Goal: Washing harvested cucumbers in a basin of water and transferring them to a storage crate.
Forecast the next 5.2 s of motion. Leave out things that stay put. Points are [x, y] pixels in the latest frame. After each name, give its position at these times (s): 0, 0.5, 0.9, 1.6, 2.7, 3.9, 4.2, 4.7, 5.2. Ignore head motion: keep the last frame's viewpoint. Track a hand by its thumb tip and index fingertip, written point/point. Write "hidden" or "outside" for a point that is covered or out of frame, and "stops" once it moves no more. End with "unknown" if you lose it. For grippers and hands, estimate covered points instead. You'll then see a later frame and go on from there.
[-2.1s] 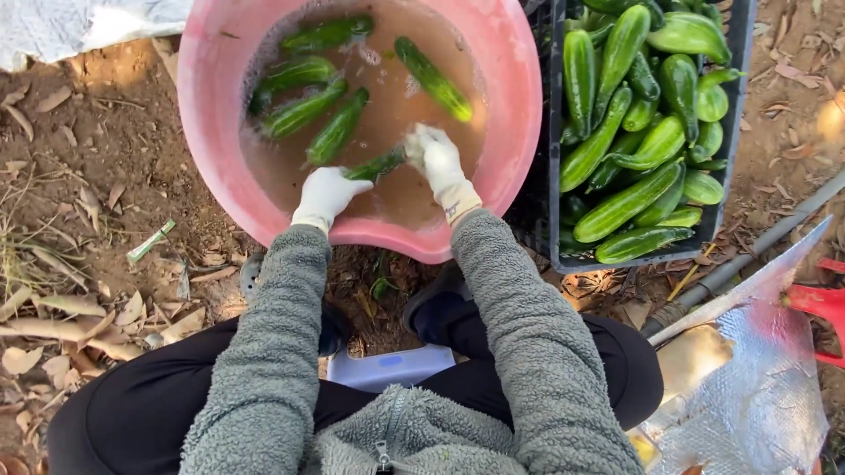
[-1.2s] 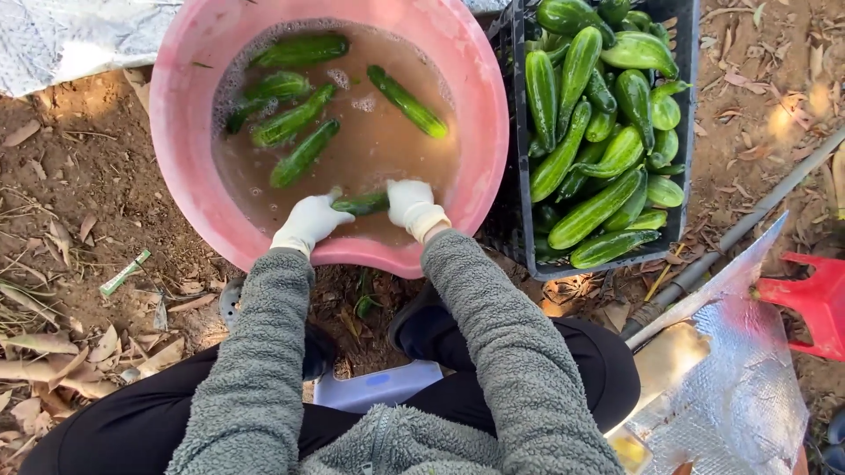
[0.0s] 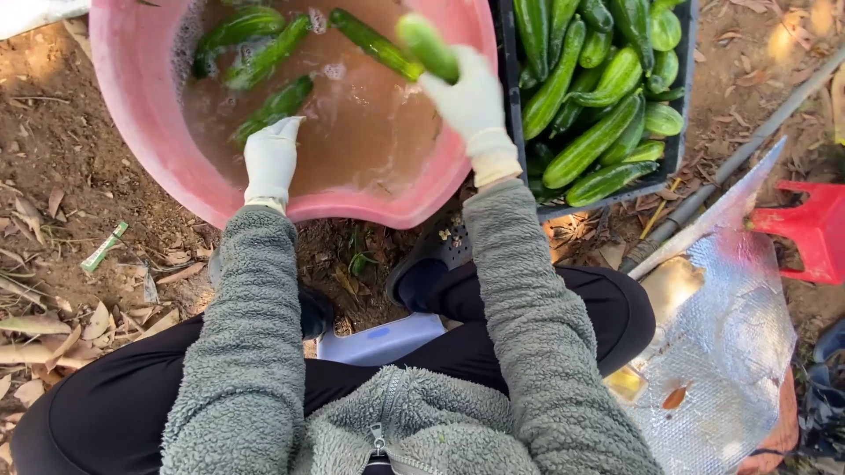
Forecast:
green cucumber: [428, 47] [555, 142] [548, 151] [544, 163] stops
green cucumber: [374, 44] [374, 44] [374, 44] [374, 44] [329, 115] [336, 147] [330, 146] [320, 148] [319, 139]
left hand: [291, 127]/[304, 120] [298, 131]/[307, 122] [290, 123]/[299, 115] [306, 109]/[300, 114] [302, 120]/[307, 119] [302, 166]/[303, 145] [305, 137]/[293, 139] [286, 137]/[292, 153] [296, 145]/[288, 135]
right hand: [425, 83]/[435, 61] [538, 159]/[577, 142] [531, 163]/[567, 149] [361, 64]/[379, 21] [352, 73]/[362, 84] [363, 140]/[376, 137] [356, 130]/[373, 143] [334, 144]/[363, 144] [333, 150]/[344, 123]

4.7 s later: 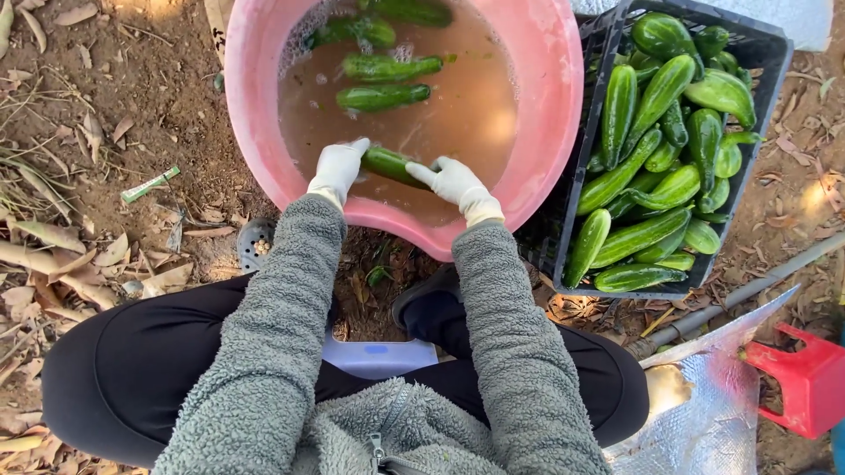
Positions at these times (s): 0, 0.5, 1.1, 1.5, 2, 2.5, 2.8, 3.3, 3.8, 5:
green cucumber: [393, 166] [393, 157] [394, 163] [390, 160] [393, 164] [398, 161] [391, 161] [395, 165] [401, 169] [444, 137]
left hand: [365, 146]/[363, 161] [365, 153]/[360, 141] [382, 146]/[364, 164] [380, 143]/[362, 150] [391, 145]/[377, 143] [366, 138]/[355, 152] [382, 148]/[367, 159] [382, 146]/[371, 158] [372, 161]/[362, 160] [366, 133]/[370, 135]
right hand: [407, 167]/[428, 173] [405, 172]/[420, 150] [392, 181]/[402, 154] [389, 176]/[394, 151] [392, 188]/[399, 158] [431, 179]/[438, 157] [414, 183]/[417, 159] [393, 183]/[393, 152] [440, 185]/[443, 176] [441, 165]/[453, 141]

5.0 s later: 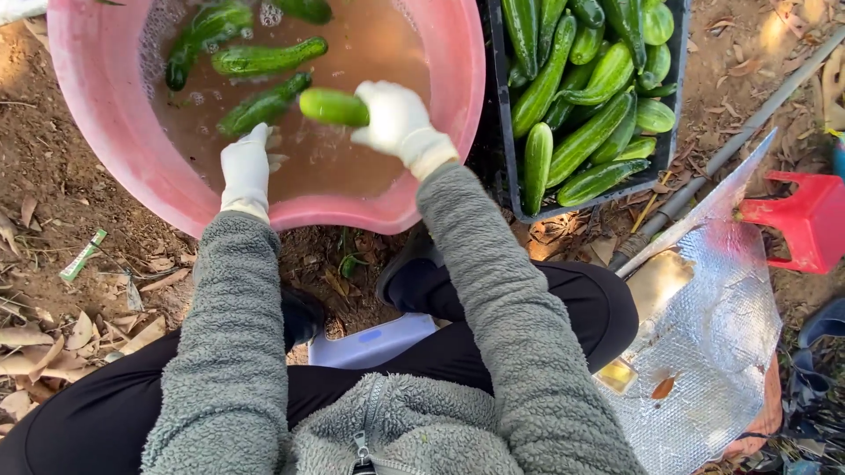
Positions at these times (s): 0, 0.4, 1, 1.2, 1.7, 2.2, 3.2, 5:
green cucumber: [338, 108] [460, 104] [655, 97] [628, 116] stops
green cucumber: [264, 104] [264, 104] [264, 104] [264, 104] [264, 104] [248, 101] [295, 120] [286, 115]
left hand: [267, 129]/[276, 130] [269, 131]/[285, 133] [231, 120]/[233, 112] [223, 115]/[214, 102] [234, 115]/[223, 109] [235, 115]/[212, 112] [305, 130]/[296, 138] [297, 107]/[284, 107]

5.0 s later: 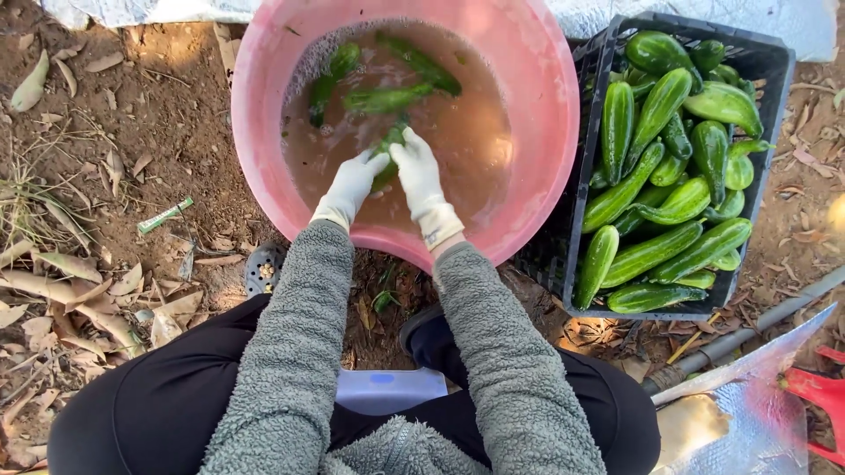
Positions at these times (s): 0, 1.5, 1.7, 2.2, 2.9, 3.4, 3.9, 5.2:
green cucumber: [387, 156] [391, 158] [391, 154] [395, 175] [398, 185] [404, 185] [405, 194] [413, 197]
left hand: [396, 152]/[382, 149] [384, 149]/[384, 162] [387, 148]/[371, 158] [401, 171]/[395, 172] [408, 177]/[394, 171] [394, 183]/[387, 166] [403, 202]/[391, 184] [403, 202]/[396, 181]
right hand: [395, 145]/[411, 130] [447, 151]/[437, 152] [391, 142]/[390, 139] [415, 189]/[404, 159] [392, 199]/[388, 166] [429, 203]/[431, 188] [423, 211]/[426, 189] [428, 216]/[435, 199]

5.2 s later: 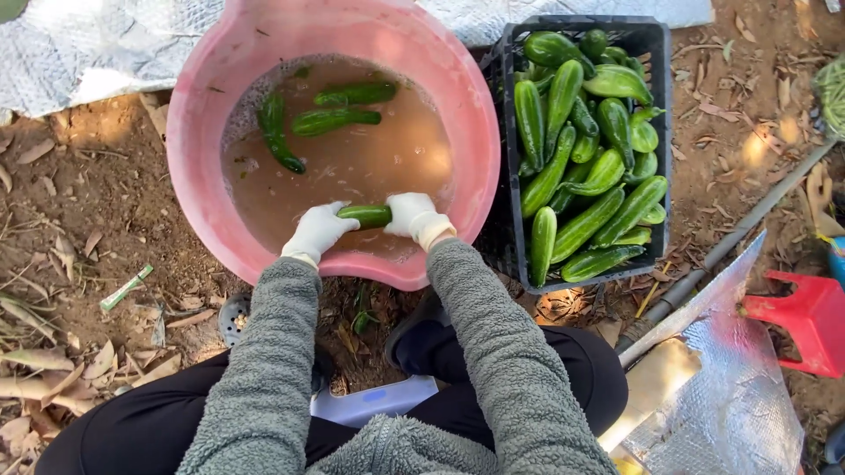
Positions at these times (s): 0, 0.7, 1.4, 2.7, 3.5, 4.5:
green cucumber: [366, 215] [371, 193] [668, 66] [612, 63] stops
green cucumber: [335, 120] [335, 120] [335, 120] [335, 120] [353, 179] [352, 205]
left hand: [357, 221]/[347, 203] [336, 196]/[337, 190] [339, 204]/[338, 204] [347, 206]/[344, 218] [340, 199]/[324, 181] [339, 197]/[319, 191]
right hand: [384, 230]/[388, 212] [373, 214]/[381, 191] [643, 93]/[670, 60] [454, 90]/[442, 76] [369, 193]/[363, 169] [364, 200]/[370, 201]

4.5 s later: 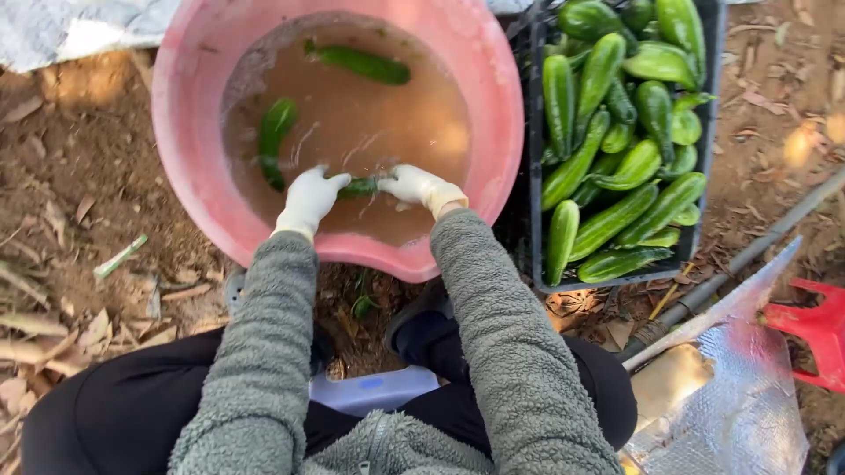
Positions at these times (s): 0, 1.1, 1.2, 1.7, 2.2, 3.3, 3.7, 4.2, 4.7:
green cucumber: [362, 186] [351, 191] [345, 191] [356, 190] [362, 187] [352, 203] [353, 198] [348, 202] [356, 193]
left hand: [349, 176]/[328, 169] [337, 171]/[327, 171] [326, 167]/[318, 168] [369, 196]/[361, 179] [353, 196]/[331, 204] [342, 190]/[327, 194] [337, 195]/[326, 188] [363, 205]/[349, 190] [338, 179]/[331, 185]
right hand: [376, 181]/[382, 182] [368, 180]/[378, 192] [363, 192]/[371, 185] [379, 204]/[364, 186] [379, 214]/[394, 208] [370, 207]/[387, 220] [377, 202]/[380, 196] [369, 217]/[361, 195] [387, 202]/[391, 190]

